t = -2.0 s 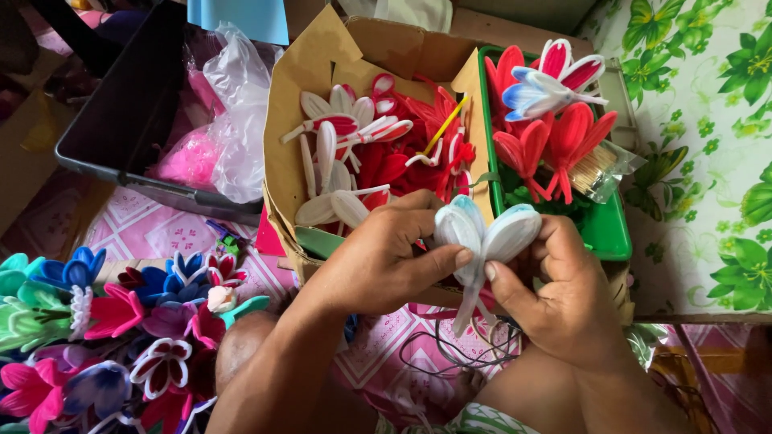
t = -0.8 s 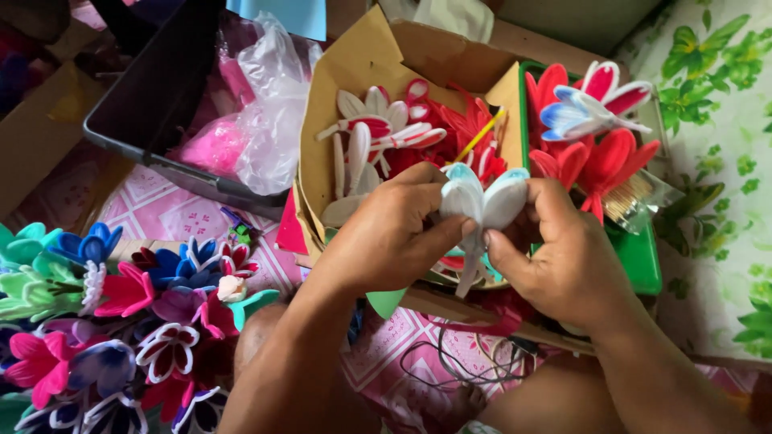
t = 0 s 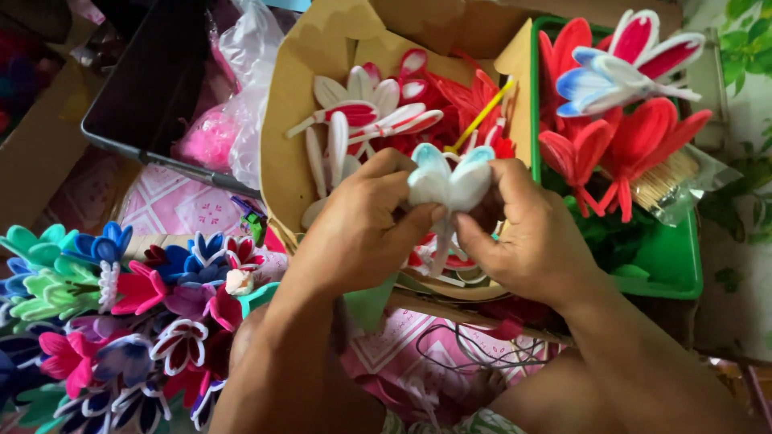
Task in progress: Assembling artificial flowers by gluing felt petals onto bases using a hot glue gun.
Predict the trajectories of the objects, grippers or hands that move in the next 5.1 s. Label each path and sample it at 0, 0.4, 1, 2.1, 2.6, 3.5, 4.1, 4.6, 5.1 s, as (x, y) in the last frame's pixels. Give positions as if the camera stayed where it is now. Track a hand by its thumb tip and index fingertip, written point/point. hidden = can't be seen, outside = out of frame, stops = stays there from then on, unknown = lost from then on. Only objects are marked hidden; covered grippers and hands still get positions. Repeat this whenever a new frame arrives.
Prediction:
right hand: (463, 228)/(476, 183) (459, 226)/(471, 185) (457, 231)/(467, 190) stops

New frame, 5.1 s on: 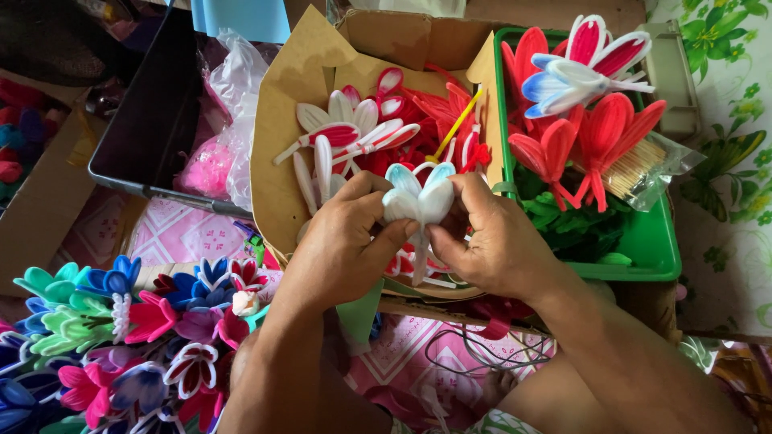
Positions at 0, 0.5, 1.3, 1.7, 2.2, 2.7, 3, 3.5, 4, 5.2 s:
left hand: (406, 230)/(402, 222) (404, 230)/(404, 220) (405, 228)/(403, 222) (405, 230)/(403, 221) (402, 233)/(402, 226) (403, 246)/(399, 242) (403, 248)/(403, 241) (404, 244)/(398, 240) stops
right hand: (436, 238)/(437, 201) (436, 238)/(437, 199) (434, 238)/(438, 198) (435, 239)/(439, 198) (437, 240)/(440, 199) (440, 258)/(438, 212) (440, 258)/(439, 214) (440, 256)/(439, 207) (444, 256)/(443, 206) (456, 256)/(439, 193)

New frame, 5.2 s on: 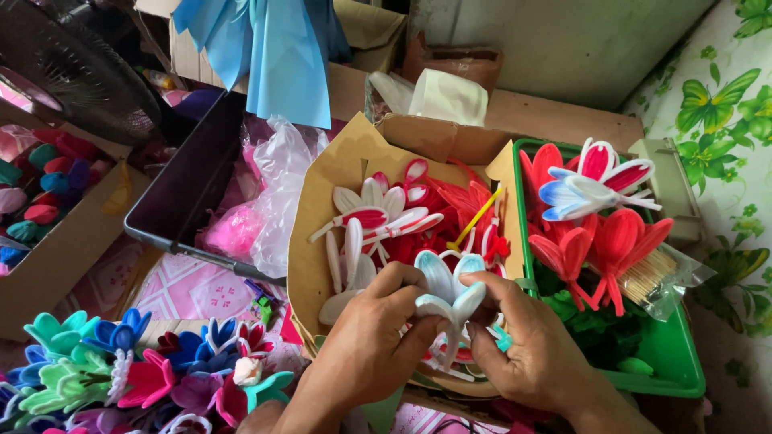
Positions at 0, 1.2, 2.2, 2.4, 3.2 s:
white flower with light blue tips: (450, 293) (437, 287) (661, 151) (624, 162) (640, 188)
left hand: (435, 327)/(430, 317) (431, 331)/(428, 308) (427, 323)/(413, 253) (428, 320)/(412, 250) outside/(497, 430)
right hand: (479, 340)/(466, 280) (466, 347)/(459, 311) (681, 212)/(676, 203) (658, 211)/(662, 198) outside

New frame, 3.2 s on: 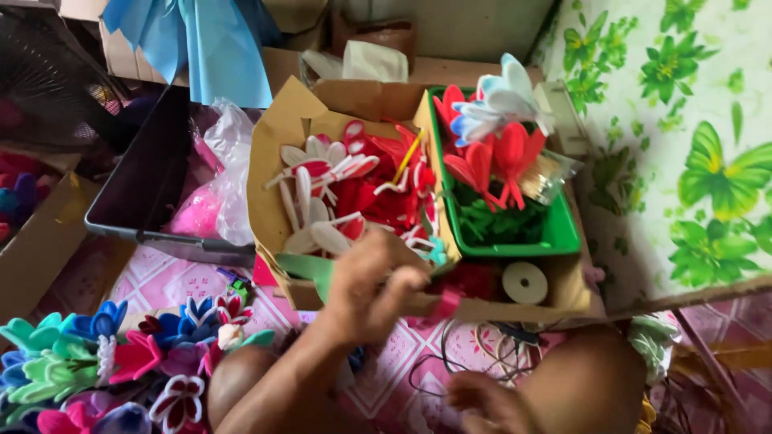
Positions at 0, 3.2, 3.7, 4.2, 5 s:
small teal pipe-cleaner flower base: (432, 250) (413, 263) (474, 211) (393, 117) (392, 134)
right hand: (470, 414)/(455, 377) (425, 258)/(433, 256) (476, 186)/(470, 175) (425, 113)/(435, 88) (474, 306)/(477, 285)

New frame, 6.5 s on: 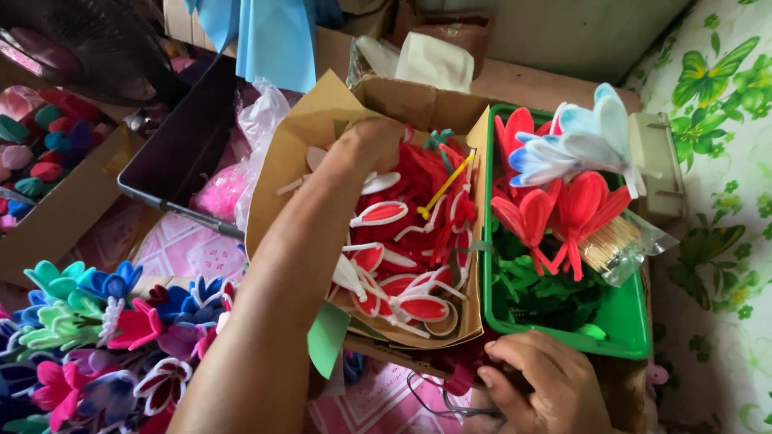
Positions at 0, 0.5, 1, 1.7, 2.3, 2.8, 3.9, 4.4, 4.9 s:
bunch of pink-edged white petals: (405, 133) (384, 127) (399, 118) (436, 97) (421, 134) (286, 226) (221, 196) (212, 198) (210, 201)
white-edged crimson petal: hidden hidden hidden hidden hidden hidden (423, 182) (349, 189) hidden
left hand: (379, 154)/(398, 145) (370, 136)/(385, 135) (379, 147)/(371, 145) (423, 96)/(428, 91) (398, 142)/(406, 117) (269, 234)/(279, 214) (200, 218)/(206, 199) stops
right hand: (484, 375)/(493, 351) (482, 378)/(493, 355) (483, 378)/(491, 354) (484, 381)/(491, 354) (491, 377)/(498, 352) (474, 212)/(458, 204) (437, 177)/(431, 176) (366, 187)/(363, 173) (364, 199)/(354, 179)

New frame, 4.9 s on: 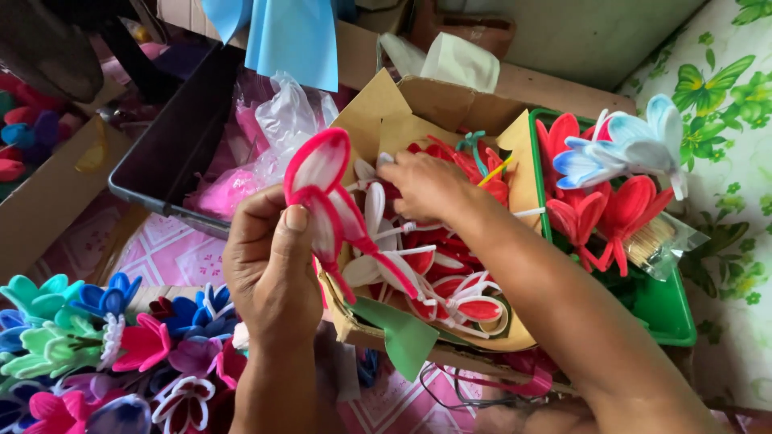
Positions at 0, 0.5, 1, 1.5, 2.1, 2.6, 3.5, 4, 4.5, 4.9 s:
bunch of pink-edged white petals: (326, 195) (322, 194) (454, 141) (442, 137) (430, 133) stops
bunch of white-edged red petals: (470, 304) (470, 304) (470, 304) (470, 304) (470, 304) (470, 304) (470, 304) (467, 286) (466, 296) (478, 291)
left hand: (294, 217)/(296, 195) (290, 217)/(290, 192) (439, 148)/(434, 138) (463, 129)/(459, 118) (412, 190)/(417, 184) (410, 176)/(416, 171) (453, 391)/(455, 370) (458, 385)/(465, 373) (461, 389)/(468, 376) (463, 392)/(468, 384)
right hand: (403, 197)/(391, 176) (489, 229)/(487, 225) (468, 327)/(468, 296) (455, 328)/(469, 309) (473, 341)/(452, 331) (471, 340)/(446, 327) (498, 265)/(494, 250) (493, 270)/(494, 266) (490, 284)/(476, 275) (512, 281)/(508, 270)

